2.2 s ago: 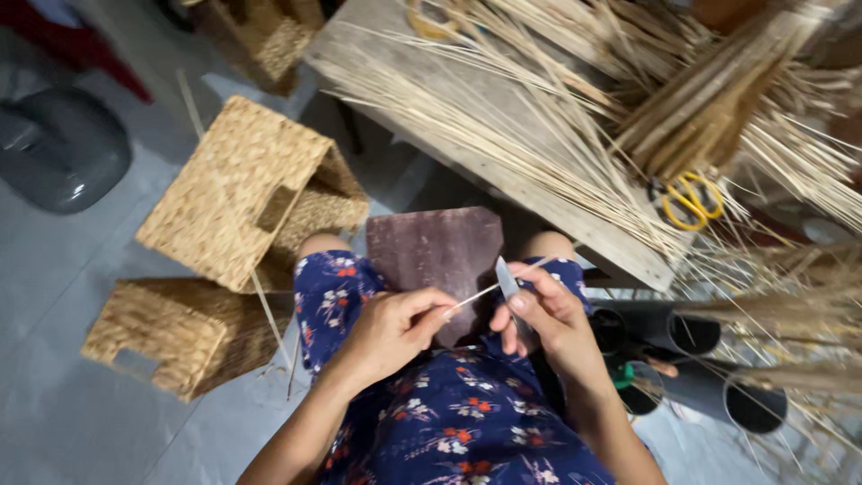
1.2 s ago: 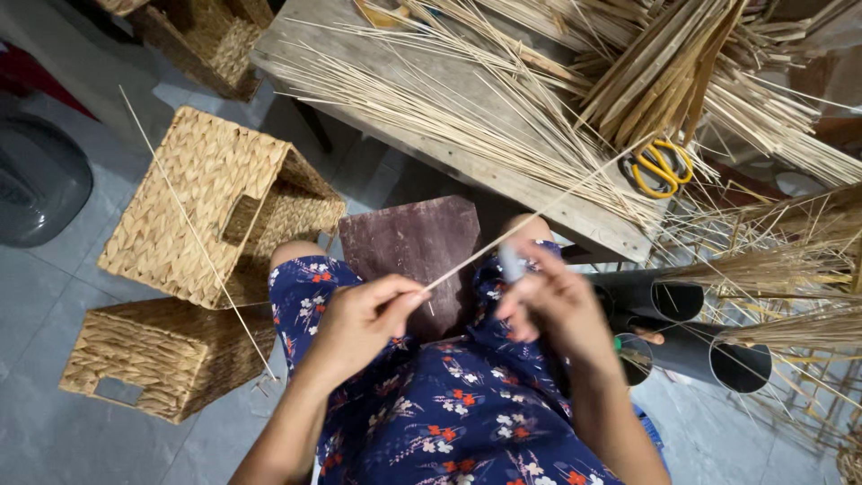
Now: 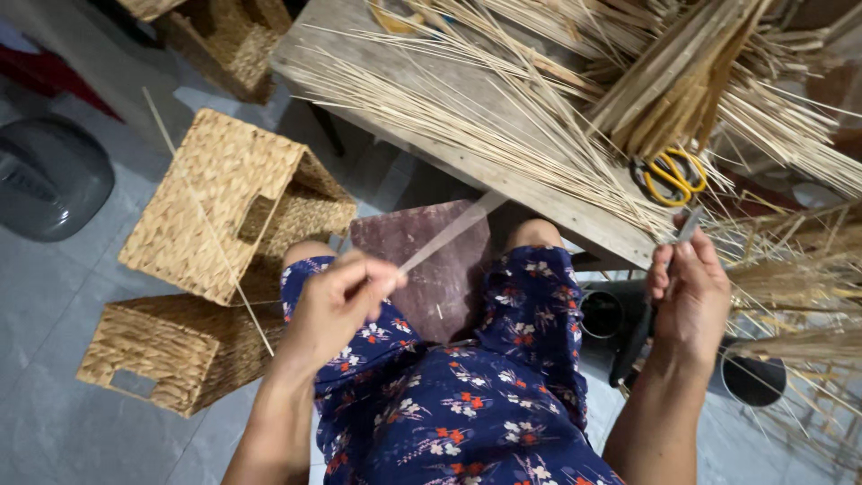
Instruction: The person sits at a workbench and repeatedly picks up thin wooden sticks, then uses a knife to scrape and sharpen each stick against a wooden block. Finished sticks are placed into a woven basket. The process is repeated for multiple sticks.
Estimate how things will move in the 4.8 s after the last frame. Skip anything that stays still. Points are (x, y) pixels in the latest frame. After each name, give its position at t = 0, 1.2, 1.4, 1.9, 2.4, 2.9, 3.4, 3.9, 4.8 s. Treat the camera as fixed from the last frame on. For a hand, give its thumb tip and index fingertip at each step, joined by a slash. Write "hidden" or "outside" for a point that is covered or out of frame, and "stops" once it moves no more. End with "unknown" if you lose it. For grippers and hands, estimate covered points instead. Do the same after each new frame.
small knife with black handle: (656, 296) (497, 310) (511, 306) (496, 311) (589, 287) (626, 295) (513, 315) (608, 295) (499, 310)
thin wooden stick: (377, 290) (375, 271) (393, 275) (445, 278) (436, 282) (358, 291) (411, 313) (377, 320) (400, 318)
left hand: (390, 282)/(400, 281) (435, 261)/(442, 253) (447, 295)/(458, 289) (437, 290)/(442, 281) (384, 310)/(391, 295) (363, 296)/(376, 292) (426, 308)/(439, 316) (367, 329)/(383, 331) (429, 308)/(442, 311)
right hand: (683, 240)/(678, 217) (479, 272)/(463, 249) (497, 266)/(485, 243) (482, 279)/(471, 253) (591, 241)/(584, 220) (643, 240)/(640, 213) (499, 279)/(487, 254) (614, 245)/(608, 227) (488, 285)/(475, 262)

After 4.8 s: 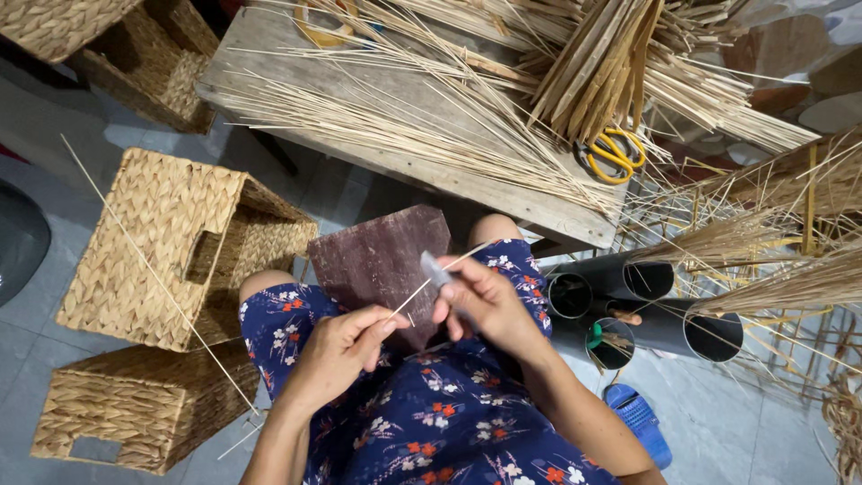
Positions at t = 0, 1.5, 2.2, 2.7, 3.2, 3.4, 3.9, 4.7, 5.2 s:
small knife with black handle: (462, 313) (501, 294) (611, 270) (455, 325) (551, 287) (588, 284) (474, 319) (565, 282) (589, 272)
thin wooden stick: (364, 337) (369, 340) (323, 342) (374, 333) (365, 332) (362, 333) (379, 312) (341, 336) (157, 327)
left hand: (391, 321)/(405, 322) (381, 336)/(396, 338) (328, 349)/(346, 346) (399, 315)/(416, 311) (362, 337)/(381, 330) (340, 348)/(359, 339) (380, 319)/(397, 311) (349, 342)/(368, 339) (203, 304)/(218, 296)
right hand: (446, 289)/(432, 268) (486, 262)/(474, 246) (624, 220)/(618, 205) (435, 301)/(422, 276) (550, 240)/(543, 228) (598, 230)/(592, 215) (458, 295)/(443, 264) (569, 230)/(565, 217) (596, 218)/(592, 208)

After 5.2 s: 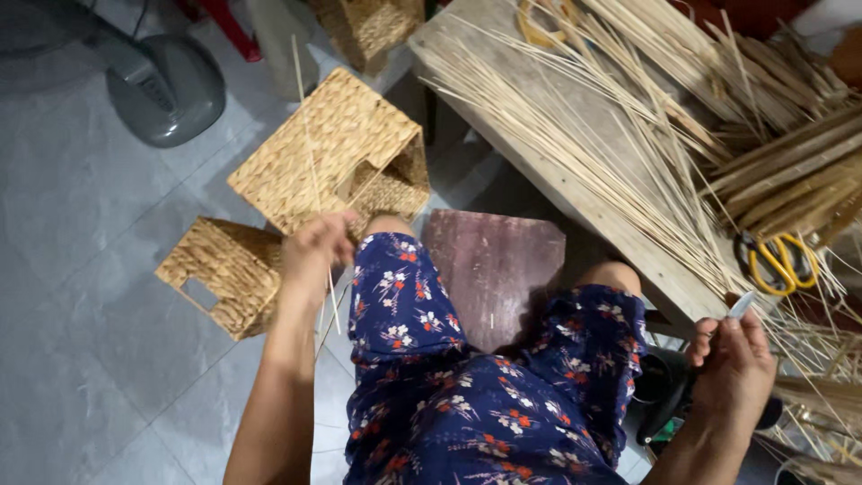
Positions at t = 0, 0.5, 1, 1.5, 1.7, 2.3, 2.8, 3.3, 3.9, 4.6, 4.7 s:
small knife with black handle: (696, 368) (657, 369) (586, 364) (562, 367) (568, 361) (565, 366) (565, 357) (557, 359) (556, 349) (685, 375) (698, 377)
thin wooden stick: (321, 226) (313, 182) (310, 208) (323, 176) stops
thin wooden stick: hidden hidden hidden hidden hidden hidden (556, 153) (492, 255) (516, 294) (491, 315) (457, 308)
left hand: (341, 222)/(353, 221) (312, 182)/(306, 173) (329, 189)/(325, 172) (512, 184)/(515, 179) (554, 186)/(559, 183) (572, 182)/(571, 179) (567, 157)/(568, 153) (479, 263)/(486, 261) (471, 310)/(477, 307) (434, 316)/(441, 316) (430, 312)/(438, 311)
right hand: (733, 319)/(732, 307) (680, 315)/(675, 300) (595, 314)/(588, 300) (560, 337)/(545, 318) (568, 336)/(548, 315) (565, 342)/(542, 320) (571, 327)/(541, 316) (554, 333)/(542, 300) (555, 316)/(553, 283) (713, 334)/(732, 309) (733, 338)/(749, 313)

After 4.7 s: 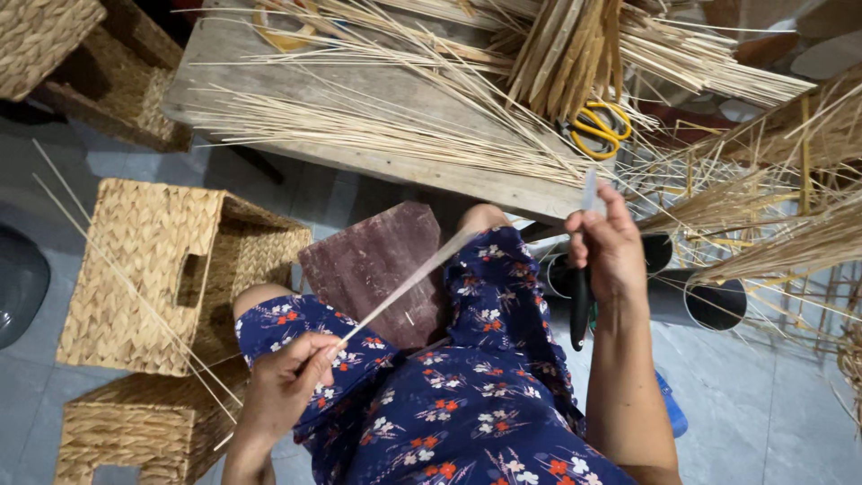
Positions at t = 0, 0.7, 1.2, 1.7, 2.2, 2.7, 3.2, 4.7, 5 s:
small knife with black handle: (583, 259) (479, 301) (588, 266) (487, 312) (495, 286) (588, 259) (468, 322) (485, 297) (514, 284)
thin wooden stick: (357, 330) (420, 282) (391, 311) (412, 278) (419, 288) (384, 319) (426, 283) (418, 283) (419, 288)
left hand: (333, 351)/(340, 344) (377, 326)/(378, 316) (348, 342)/(349, 330) (378, 318)/(386, 308) (368, 337)/(377, 333) (325, 358)/(334, 355) (377, 331)/(387, 322) (362, 333)/(373, 326) (346, 347)/(356, 340)
right hand: (588, 212)/(591, 183) (463, 278)/(447, 253) (586, 219)/(578, 196) (472, 300)/(451, 259) (481, 263)/(465, 245) (589, 214)/(580, 189) (447, 305)/(424, 274) (467, 275)/(451, 247) (499, 256)/(483, 233)

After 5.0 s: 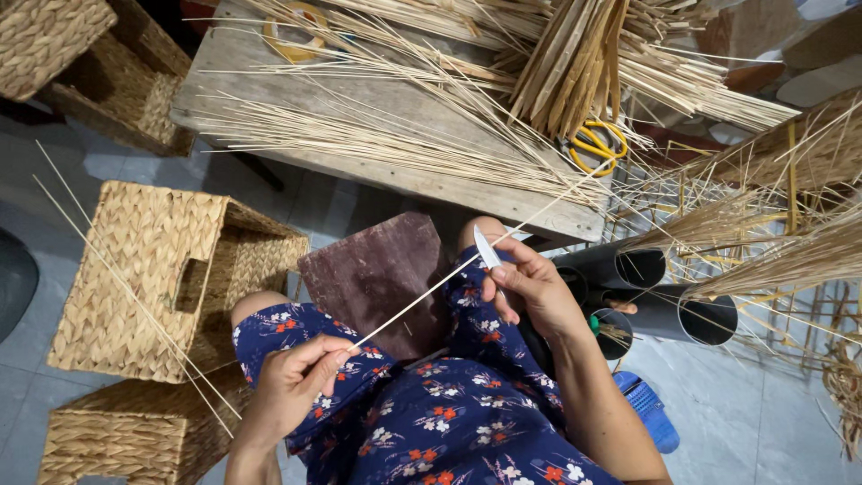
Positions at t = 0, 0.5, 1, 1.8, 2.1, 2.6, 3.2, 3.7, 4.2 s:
small knife with black handle: (513, 296) (549, 286) (512, 295) (483, 320) (521, 303) (578, 283) (532, 291) (543, 289) (559, 290)
thin wooden stick: (419, 299) (391, 318) (394, 322) (422, 303) (409, 311) (341, 344) (383, 328) (380, 335) (378, 340)
left hand: (344, 356)/(354, 349) (327, 369)/(340, 356) (352, 353)/(362, 346) (392, 330)/(397, 328) (366, 344)/(374, 344) (337, 350)/(348, 347) (335, 364)/(346, 356) (334, 365)/(345, 355) (328, 372)/(339, 359)
right hand: (499, 269)/(483, 246) (538, 249)/(530, 224) (500, 269)/(486, 248) (465, 295)/(449, 270) (503, 267)/(493, 251) (579, 236)/(568, 201) (517, 262)/(504, 236) (532, 257)/(517, 233) (552, 253)/(541, 234)

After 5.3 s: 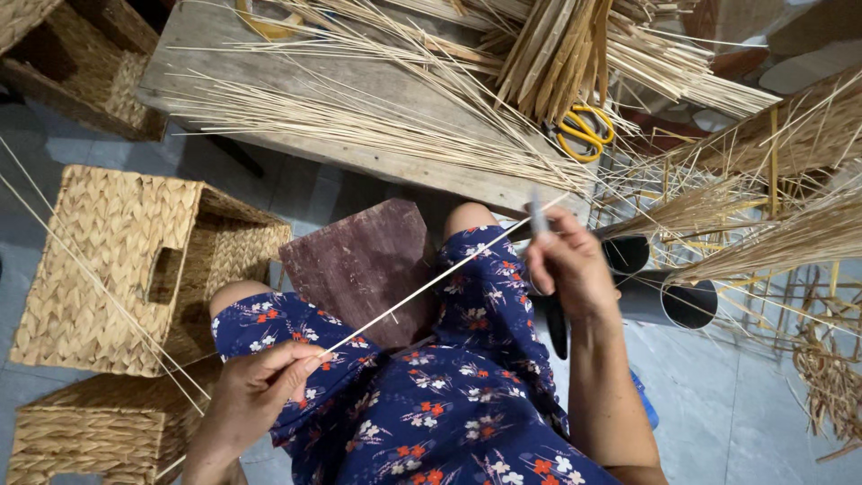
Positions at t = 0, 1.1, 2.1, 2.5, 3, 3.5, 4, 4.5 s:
small knife with black handle: (547, 272) (453, 322) (490, 295) (461, 311) (513, 286) (459, 317) (463, 310) (459, 316)
thin wooden stick: (357, 334) (503, 203) (509, 205) (513, 200) (506, 207) (550, 164) (530, 169) (523, 170)
left hand: (312, 362)/(322, 351) (380, 310)/(388, 302) (386, 307)/(394, 297) (388, 304)/(394, 299) (384, 310)/(390, 309) (388, 306)/(393, 300) stops
right hand: (542, 234)/(535, 217) (434, 300)/(415, 269) (474, 269)/(462, 234) (444, 290)/(427, 263) (500, 254)/(489, 218) (443, 295)/(426, 265) (446, 287)/(429, 267) (447, 299)/(428, 264)

